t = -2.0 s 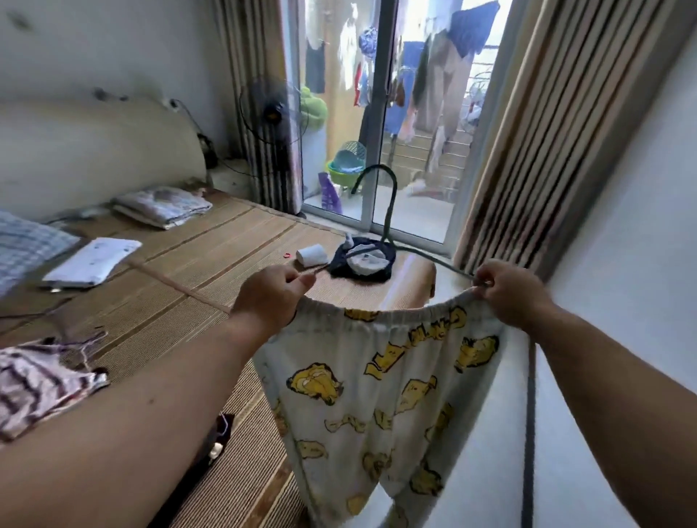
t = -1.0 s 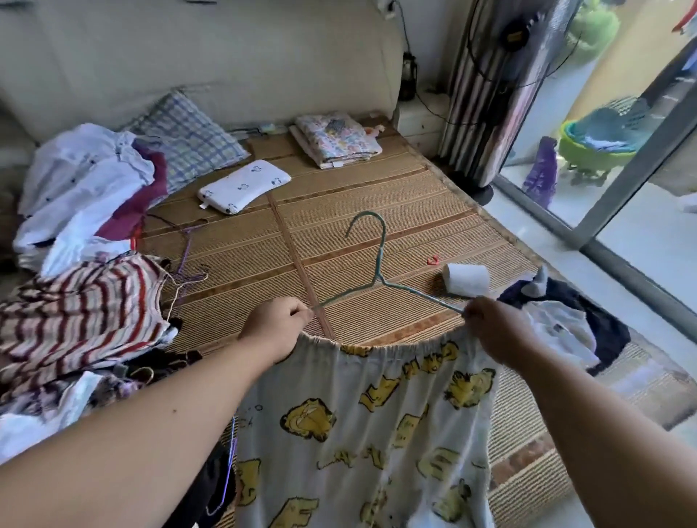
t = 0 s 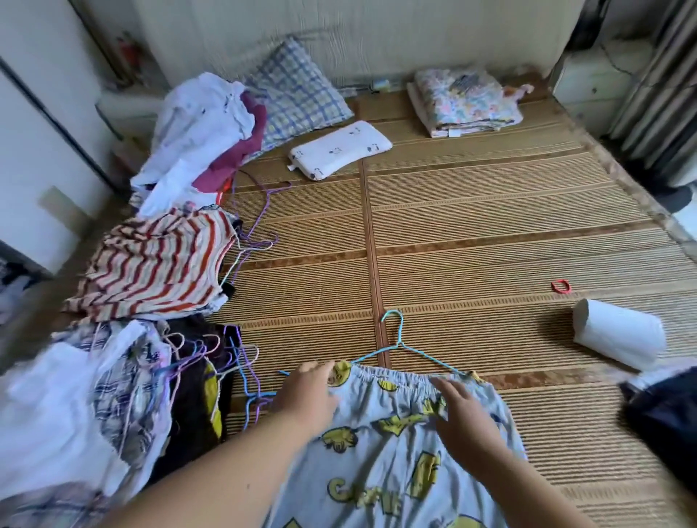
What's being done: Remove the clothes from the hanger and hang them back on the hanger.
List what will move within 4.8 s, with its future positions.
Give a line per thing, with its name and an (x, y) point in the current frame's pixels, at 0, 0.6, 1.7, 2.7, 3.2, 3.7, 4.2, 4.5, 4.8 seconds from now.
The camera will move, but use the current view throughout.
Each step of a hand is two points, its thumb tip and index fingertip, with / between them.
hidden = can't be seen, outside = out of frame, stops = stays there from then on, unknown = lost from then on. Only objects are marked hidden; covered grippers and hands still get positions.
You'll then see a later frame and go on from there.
light blue pants with yellow cartoon print on a teal hanger: (392, 457) (411, 509) stops
white tank top on a pink hanger: (54, 419) (54, 419) (69, 417) (43, 424) outside outside outside outside outside
left hand: (337, 390)/(332, 354) outside outside outside outside unknown
right hand: (433, 413)/(429, 372) outside (65, 452)/(102, 424) outside outside unknown

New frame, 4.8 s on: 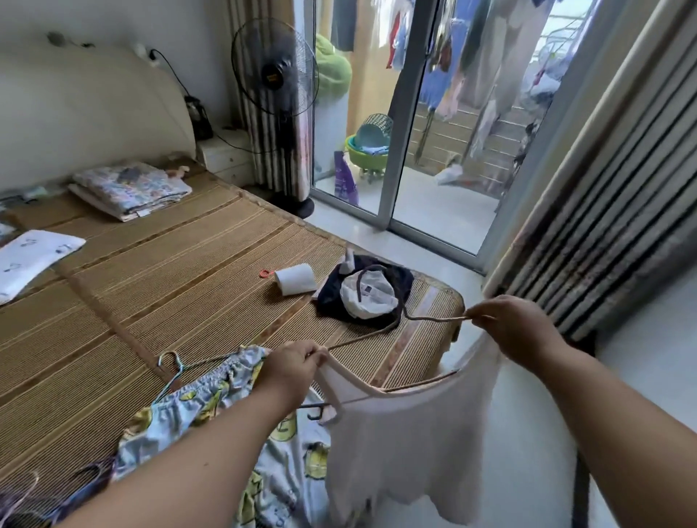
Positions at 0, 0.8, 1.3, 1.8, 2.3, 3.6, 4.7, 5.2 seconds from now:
white tank top on a pink hanger: (408, 446) (350, 368) (340, 363) (333, 348) stops
left hand: (321, 344)/(323, 357) (293, 309)/(292, 318) (281, 323)/(262, 302) (149, 490)/(96, 462) outside outside outside outside
right hand: (470, 321)/(464, 317) (350, 273)/(347, 277) (318, 295)/(307, 286) (194, 398)/(163, 379) outside outside outside outside

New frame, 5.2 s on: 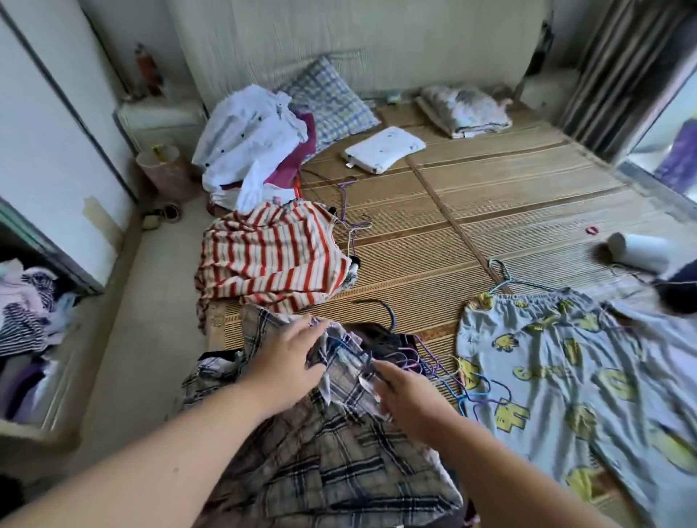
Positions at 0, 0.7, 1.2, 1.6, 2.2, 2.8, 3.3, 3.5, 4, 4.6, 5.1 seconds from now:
plaid shirt on a blue hanger: (327, 435) outside hidden hidden outside outside (61, 24) (114, 30) (212, 63) (264, 127) (219, 141)
left hand: (324, 356)/(325, 310) outside unknown
right hand: (375, 379)/(366, 361) (291, 227)/(274, 184) unknown

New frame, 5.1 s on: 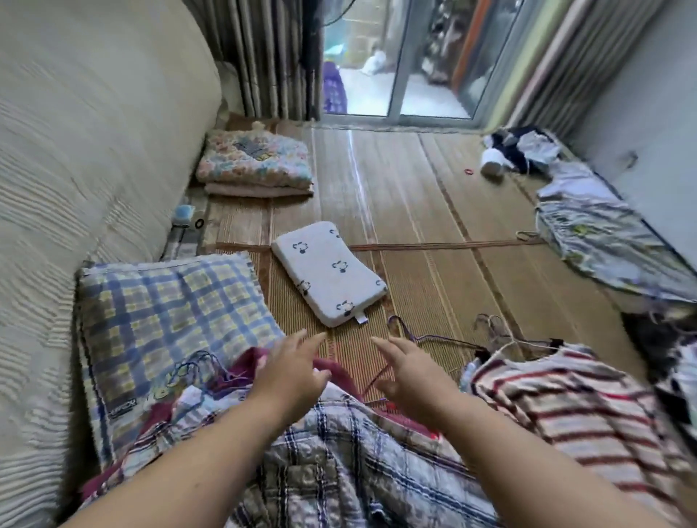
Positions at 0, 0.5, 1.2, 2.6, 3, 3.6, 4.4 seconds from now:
left hand: (330, 363)/(321, 324) outside outside outside/(694, 343) outside outside outside
right hand: (371, 379)/(370, 330) outside outside outside outside outside outside

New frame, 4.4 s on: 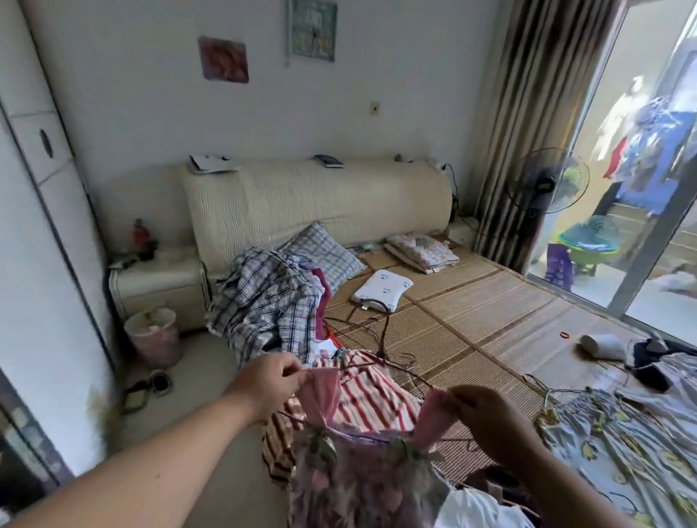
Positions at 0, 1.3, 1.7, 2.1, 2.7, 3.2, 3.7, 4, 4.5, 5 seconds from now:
pink floral dress on a purple hanger: (365, 474) (376, 454) outside hidden outside outside outside (653, 502) (612, 474) (612, 474)
white collared shirt on a purple hanger: (479, 512) (479, 512) (479, 512) (479, 512) (479, 512) (479, 512) (479, 512) (479, 512) (479, 512) outside
left hand: (309, 374)/(300, 386) (379, 345)/(372, 357) outside outside outside outside (644, 452)/(637, 452) (609, 485)/(588, 470) (620, 496)/(593, 473) outside
right hand: (439, 399)/(446, 416) (492, 422)/(483, 412) outside unknown

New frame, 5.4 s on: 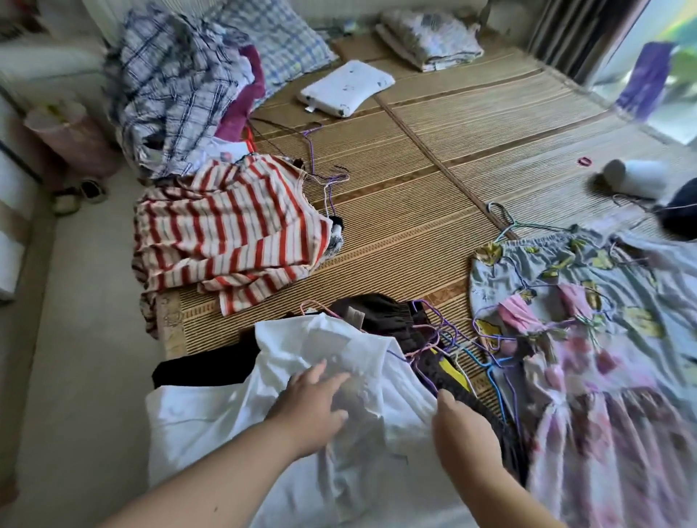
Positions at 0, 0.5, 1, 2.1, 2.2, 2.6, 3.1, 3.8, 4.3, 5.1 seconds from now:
white collared shirt on a purple hanger: (321, 430) (307, 449) hidden hidden outside outside (117, 137) (255, 218) (276, 247) (276, 247)
left hand: (345, 407)/(347, 365) (279, 314)/(283, 312) unknown
right hand: (449, 416)/(439, 408) (423, 376)/(403, 369) unknown

